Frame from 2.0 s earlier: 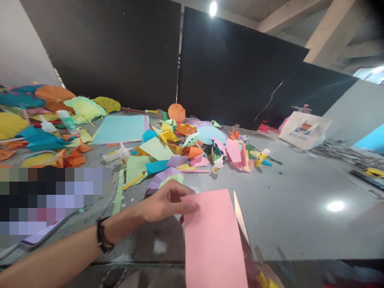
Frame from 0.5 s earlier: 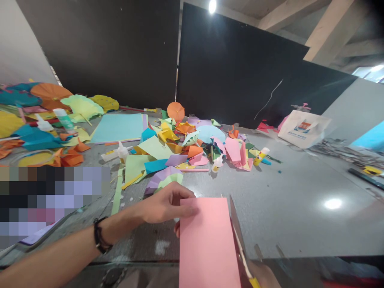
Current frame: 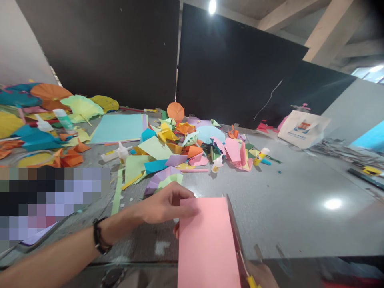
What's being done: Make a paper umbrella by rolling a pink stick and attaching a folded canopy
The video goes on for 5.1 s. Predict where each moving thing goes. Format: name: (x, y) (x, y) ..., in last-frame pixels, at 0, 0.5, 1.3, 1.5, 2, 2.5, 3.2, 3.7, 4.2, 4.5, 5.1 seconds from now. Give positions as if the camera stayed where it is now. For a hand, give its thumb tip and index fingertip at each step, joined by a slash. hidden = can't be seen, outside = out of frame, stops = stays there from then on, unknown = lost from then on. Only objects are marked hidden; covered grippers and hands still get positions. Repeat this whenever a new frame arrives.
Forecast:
scissors with red and yellow handles: hidden (265, 239) (258, 189) stops
pink paper sheet: (207, 244) (207, 242) (206, 209) (204, 205) (202, 204) (204, 206) (201, 202) stops
left hand: (202, 211)/(184, 225) (202, 211)/(187, 222) (195, 190)/(185, 199) (192, 187)/(184, 195) (187, 172)/(188, 177) (199, 199)/(196, 200) (204, 218)/(193, 219) (204, 214)/(195, 214) (203, 215)/(194, 215) (203, 217)/(194, 217) (201, 213)/(195, 215)

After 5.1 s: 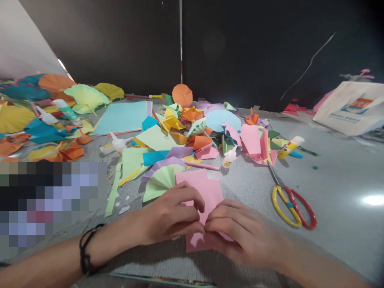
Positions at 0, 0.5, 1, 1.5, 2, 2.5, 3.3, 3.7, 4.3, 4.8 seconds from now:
pink paper sheet: (204, 213) (204, 212) (204, 210) (206, 216) (201, 205) (203, 207) (206, 196) (203, 203) (202, 211) (202, 211)
left hand: (204, 226)/(196, 226) (202, 228)/(204, 233) (202, 235)/(207, 238) (196, 206)/(202, 210) (195, 186)/(200, 194) (195, 186)/(199, 192) (196, 188)/(198, 185) (196, 187)/(199, 181) (197, 189)/(204, 190) (200, 194)/(200, 197)
right hand: (209, 236)/(207, 234) (207, 231)/(203, 232) (210, 229)/(209, 235) (222, 199)/(212, 196) (206, 239)/(194, 230) (211, 221)/(198, 225) (219, 211)/(209, 208) (217, 217)/(208, 214) (221, 210)/(208, 204) (224, 198)/(218, 191)

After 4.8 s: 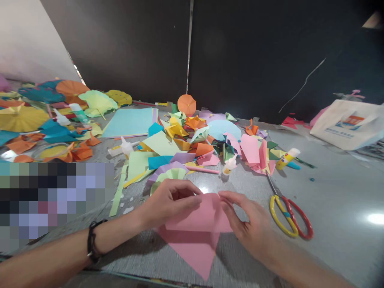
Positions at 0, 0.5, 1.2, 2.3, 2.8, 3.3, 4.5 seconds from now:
pink paper sheet: (203, 214) (199, 236) (199, 239) (197, 245) (198, 240) (196, 242) (197, 243)
left hand: (202, 198)/(202, 201) (198, 189)/(198, 180) (203, 198)/(204, 193) (203, 227)/(220, 195) (204, 194)/(207, 188) (210, 220)/(208, 201) (209, 216)/(209, 212)
right hand: (224, 203)/(219, 197) (216, 204)/(212, 204) (216, 208)/(211, 206) (213, 220)/(209, 221) (222, 205)/(217, 205) (206, 229)/(202, 218) (221, 212)/(209, 213)

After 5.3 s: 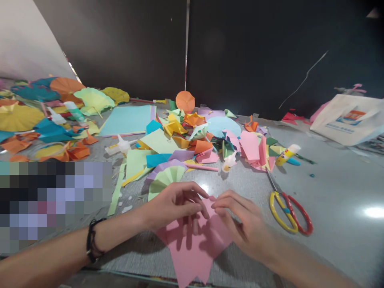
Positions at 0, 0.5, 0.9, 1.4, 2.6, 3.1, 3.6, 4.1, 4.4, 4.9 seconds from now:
left hand: (206, 206)/(207, 201) (205, 213)/(206, 198) (206, 213)/(203, 196) (206, 214)/(205, 200) (199, 222)/(217, 189) (202, 225)/(218, 191) (200, 226)/(216, 192) (202, 224)/(217, 192) (202, 230)/(219, 195) (203, 227)/(217, 195)
right hand: (219, 209)/(213, 213) (215, 214)/(212, 220) (215, 216)/(215, 219) (213, 213)/(212, 218) (219, 199)/(219, 204) (219, 203)/(221, 209) (220, 203)/(220, 209) (216, 200)/(218, 203) (217, 203)/(216, 209) (219, 199)/(221, 204)

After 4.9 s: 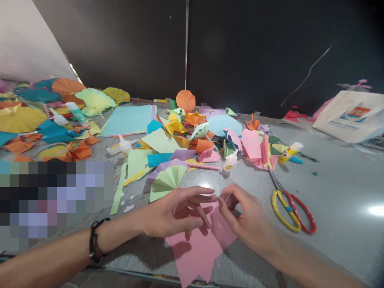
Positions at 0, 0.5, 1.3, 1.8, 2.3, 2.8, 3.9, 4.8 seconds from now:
pink paper sheet: (200, 242) (199, 240) (199, 237) (195, 248) (193, 249) (192, 250) (189, 254) (187, 254)
left hand: (205, 226)/(219, 194) (206, 205)/(211, 186) (203, 198)/(204, 189) (203, 211)/(201, 218) (200, 209)/(204, 214) (201, 203)/(200, 208) (202, 215)/(206, 219) (204, 212)/(206, 219)
right hand: (220, 198)/(222, 203) (216, 202)/(215, 198) (218, 196)/(213, 197) (219, 202)/(207, 203) (213, 213)/(204, 208) (213, 211)/(209, 210) (210, 222)/(209, 219) (215, 215)/(206, 211)

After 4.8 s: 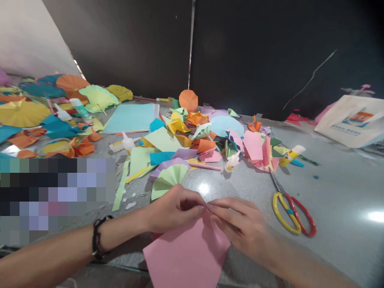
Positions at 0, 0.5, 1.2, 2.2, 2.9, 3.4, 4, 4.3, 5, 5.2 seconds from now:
left hand: (205, 212)/(207, 219) (204, 216)/(209, 223) (203, 221)/(209, 229) (203, 219)/(205, 223) (202, 222)/(205, 228) (203, 222)/(206, 230) (204, 221)/(206, 229) (203, 228)/(209, 231) (201, 217)/(200, 228) (201, 218)/(201, 227)
right hand: (217, 215)/(208, 210) (216, 215)/(209, 214) (212, 217)/(211, 221) (213, 216)/(206, 217) (211, 218)/(206, 224) (211, 219)/(206, 224) (211, 217)/(205, 224) (210, 223)/(209, 228) (212, 217)/(206, 220) (212, 218)/(204, 220)

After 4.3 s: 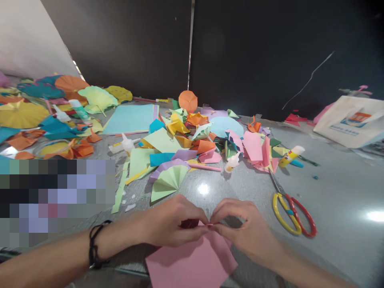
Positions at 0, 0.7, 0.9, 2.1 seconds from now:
left hand: (204, 229)/(210, 233) (201, 219)/(200, 230) (201, 219)/(201, 228) (199, 219)/(203, 227)
right hand: (210, 225)/(210, 230) (212, 219)/(206, 221) (213, 219)/(205, 221) (213, 218)/(209, 222)

